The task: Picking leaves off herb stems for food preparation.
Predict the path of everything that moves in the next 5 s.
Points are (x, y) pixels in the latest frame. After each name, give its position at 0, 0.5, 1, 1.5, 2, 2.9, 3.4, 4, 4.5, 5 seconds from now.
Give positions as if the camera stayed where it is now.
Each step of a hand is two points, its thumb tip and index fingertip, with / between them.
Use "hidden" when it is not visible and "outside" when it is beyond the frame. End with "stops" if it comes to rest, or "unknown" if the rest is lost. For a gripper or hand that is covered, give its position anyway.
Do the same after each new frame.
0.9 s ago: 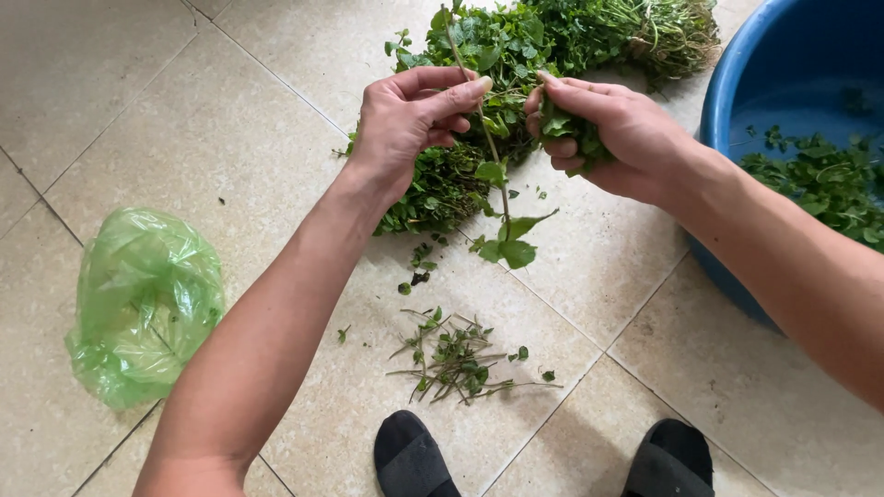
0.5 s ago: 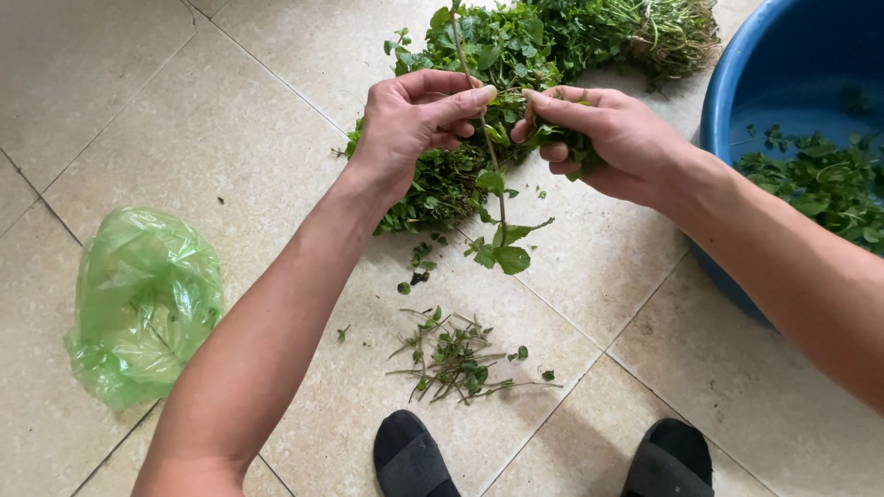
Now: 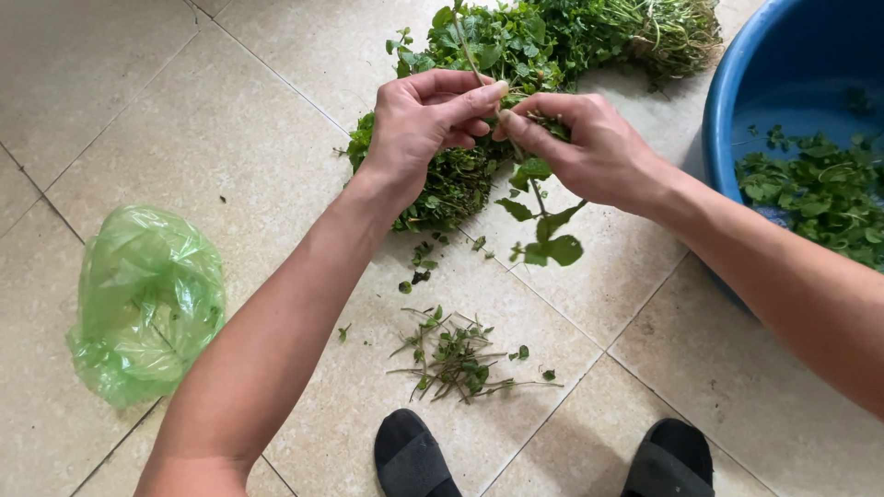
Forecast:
long herb stem: (511, 135) (485, 124) (490, 123) (501, 121) (493, 120) (459, 96) (458, 81) (457, 82) (476, 275) hidden
bunch of plucked herb leaves: (550, 127) (580, 110) (553, 147) (559, 130) (546, 144) (588, 122) (580, 130) (553, 135) (587, 136) (586, 143)
left hand: (491, 92)/(488, 86) (471, 81)/(465, 75) (459, 76)/(457, 72) (492, 99)/(491, 83) (489, 98)/(484, 93) (440, 71)/(439, 67) (441, 66)/(440, 62) (466, 80)/(465, 80) (474, 299)/(468, 302) (433, 199)/(440, 204)
right hand: (508, 131)/(505, 131) (547, 80)/(541, 105) (512, 148)/(507, 148) (531, 122)/(525, 133) (505, 140)/(504, 129) (551, 104)/(549, 113) (554, 118)/(544, 122) (524, 124)/(523, 111) (571, 96)/(558, 121) (552, 114)/(556, 140)

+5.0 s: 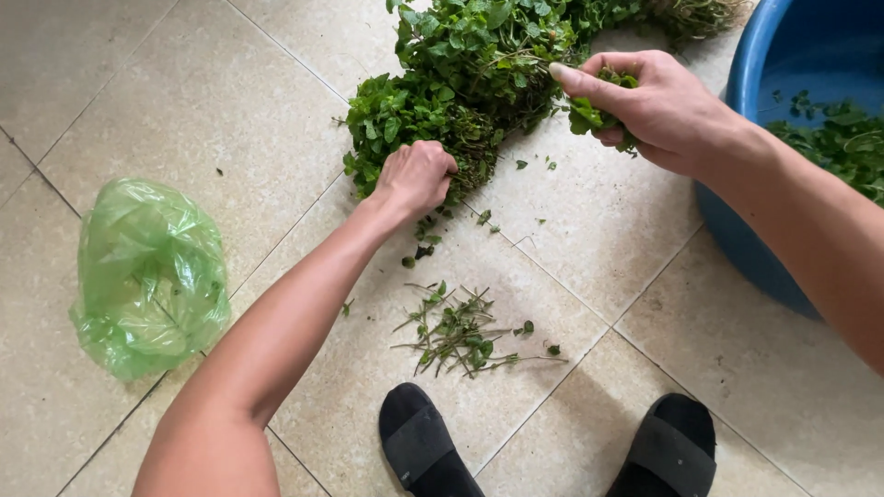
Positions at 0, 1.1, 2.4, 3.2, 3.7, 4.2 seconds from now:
bunch of plucked herb leaves: (599, 108) (599, 128) (592, 111) (358, 386) (419, 293) (634, 85)
small herb sprig: hidden (438, 101) (480, 229) hidden hidden hidden
small herb sprig: hidden hidden hidden hidden (389, 282) (575, 59)
left hand: (435, 171)/(442, 176) (429, 73)/(426, 71) (488, 202)/(488, 201) unknown
right hand: (564, 76)/(567, 105) (560, 114)/(538, 112) (574, 64)/(559, 78) (340, 394)/(341, 404) (397, 268)/(392, 267) (608, 32)/(577, 45)

